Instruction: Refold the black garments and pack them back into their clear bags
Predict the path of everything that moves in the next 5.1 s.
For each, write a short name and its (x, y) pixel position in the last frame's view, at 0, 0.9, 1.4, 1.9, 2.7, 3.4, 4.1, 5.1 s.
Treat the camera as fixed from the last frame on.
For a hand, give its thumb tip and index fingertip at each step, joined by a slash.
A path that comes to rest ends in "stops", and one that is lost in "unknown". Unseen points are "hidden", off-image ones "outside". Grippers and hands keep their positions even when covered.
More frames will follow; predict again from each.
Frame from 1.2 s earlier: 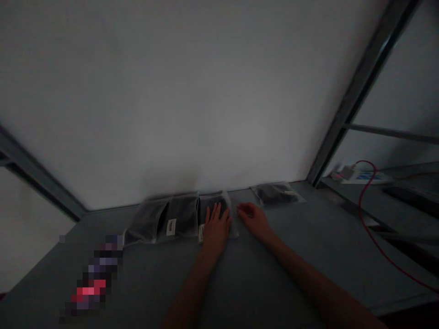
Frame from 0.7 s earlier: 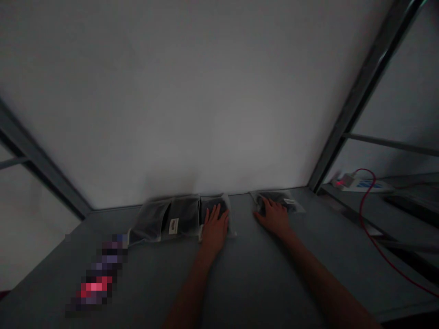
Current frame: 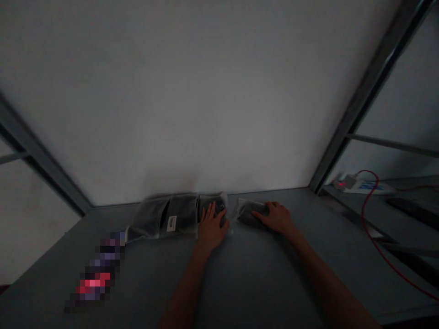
clear zip bag with logo: (256, 213) (252, 224) (252, 221) (264, 227) (245, 223) (243, 220) (250, 217) (256, 231)
black garment: (256, 213) (251, 223) (252, 224) (249, 224) (245, 225) (243, 222) (250, 217) (263, 231)
left hand: (228, 221)/(226, 211) (265, 251)/(255, 221) (237, 225)/(245, 218) (245, 232)/(251, 240) (223, 221)/(231, 219) (220, 221)/(229, 218) (230, 230)/(238, 217) (240, 241)/(247, 220)
right hand: (254, 212)/(266, 205) (260, 201)/(257, 209) (261, 214)/(263, 210) (249, 227)/(240, 225) (260, 205)/(256, 206) (266, 200)/(261, 198) (258, 213)/(261, 218) (261, 251)/(248, 223)

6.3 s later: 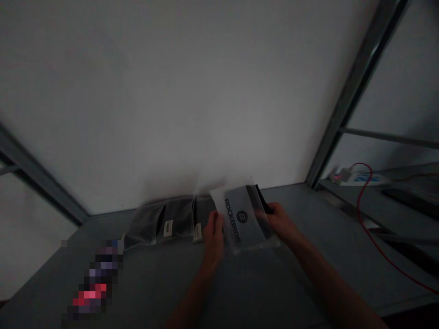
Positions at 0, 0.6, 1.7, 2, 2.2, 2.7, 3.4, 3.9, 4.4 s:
clear zip bag with logo: (243, 218) (236, 225) (181, 219) (181, 215) stops
black garment: (247, 217) (241, 223) (251, 221) (255, 229) (255, 229) (252, 229) (251, 229) (257, 227) (255, 229)
left hand: (221, 214)/(224, 215) (216, 214)/(222, 222) (168, 209)/(164, 210) (168, 209)/(160, 204) (182, 209)/(177, 201) (264, 247)/(251, 222) (239, 234)/(240, 220) (233, 227)/(226, 213) (234, 232)/(228, 228)
right hand: (248, 212)/(251, 220) (237, 222)/(237, 221) (253, 213)/(250, 217) (256, 218)/(255, 221) (256, 216)/(254, 213) (252, 217)/(248, 216) (251, 221)/(247, 216) (276, 215)/(275, 202) (257, 225)/(257, 210)

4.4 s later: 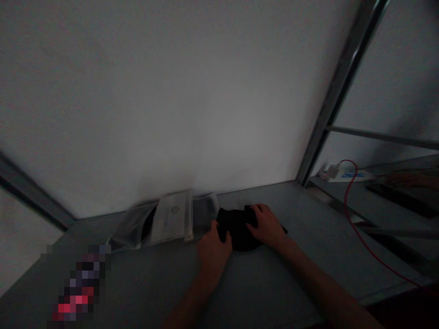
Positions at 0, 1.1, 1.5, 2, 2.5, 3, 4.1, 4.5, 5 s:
black garment: (246, 228) (254, 235) (255, 234) (266, 230) (266, 231) (269, 235) (272, 240) (272, 240) (272, 236)
left hand: (225, 232)/(220, 227) (241, 250)/(249, 242) (241, 250)/(249, 242) (240, 249)/(248, 242) (240, 248)/(248, 241) (243, 254)/(252, 244) (247, 267)/(255, 252) (245, 264)/(252, 243) (245, 265)/(252, 244)
right hand: (249, 224)/(249, 209) (270, 227)/(263, 210) (275, 219)/(268, 209) (307, 205)/(308, 201) (266, 208)/(263, 208) (278, 234)/(264, 213) (266, 198)/(272, 194) (257, 203)/(256, 204) (260, 206)/(254, 200)

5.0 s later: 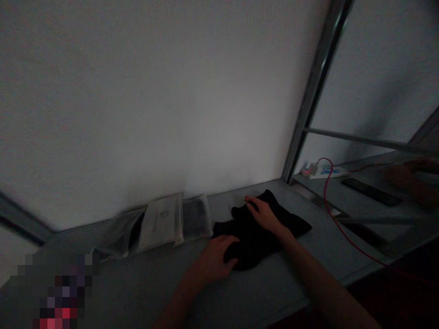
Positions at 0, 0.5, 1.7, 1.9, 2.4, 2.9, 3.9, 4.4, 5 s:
black garment: (259, 233) (259, 232) (259, 232) (258, 231) (255, 228) (256, 247) (264, 253) (261, 253) (261, 262)
left hand: (234, 263)/(240, 242) (235, 264)/(240, 242) (235, 263)/(242, 240) (243, 260)/(241, 239) (237, 265)/(238, 252) (214, 293)/(233, 279) (246, 289)/(236, 253) (251, 322)/(236, 264) (231, 323)/(236, 305)
right hand: (247, 205)/(242, 199) (235, 223)/(230, 212) (246, 208)/(254, 196) (252, 201)/(256, 190) (295, 241)/(280, 227) (316, 261)/(294, 252) (295, 268)/(288, 243) (328, 294)/(305, 258) (341, 279)/(322, 265)

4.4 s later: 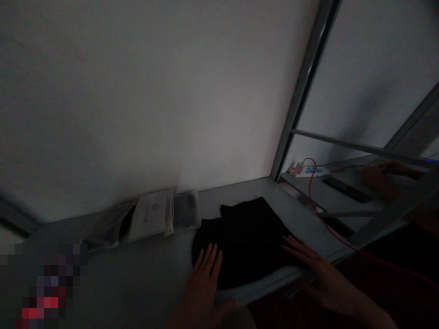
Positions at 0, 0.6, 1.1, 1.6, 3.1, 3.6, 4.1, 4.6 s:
left hand: (232, 301)/(222, 252) (214, 302)/(220, 287) (205, 268)/(208, 270) (201, 267)/(204, 266) (235, 223)/(229, 212) (219, 230)/(229, 230) (217, 249)/(227, 244) (199, 253)/(197, 237)
right hand: (301, 277)/(284, 247) (312, 264)/(298, 253) (284, 235)/(284, 235) (285, 234)/(280, 226) (266, 217)/(257, 210) (278, 225)/(264, 222) (245, 242)/(236, 228) (231, 255)/(226, 234)

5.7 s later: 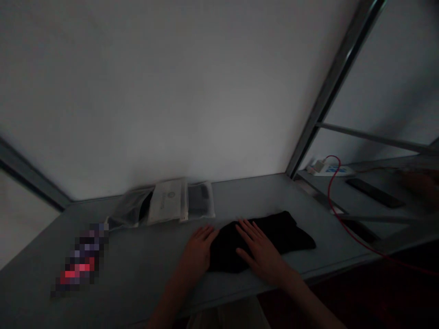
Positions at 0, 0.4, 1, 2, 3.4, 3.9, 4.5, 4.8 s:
black garment: (257, 241) (258, 242) (257, 239) (250, 241) (247, 241) (243, 249) stops
left hand: (206, 248)/(221, 231) (214, 242)/(225, 236) (218, 256)/(220, 232) (234, 291)/(227, 248) (253, 294)/(259, 273) (252, 276)/(260, 267) (242, 251)/(239, 245) (236, 253)/(236, 246)

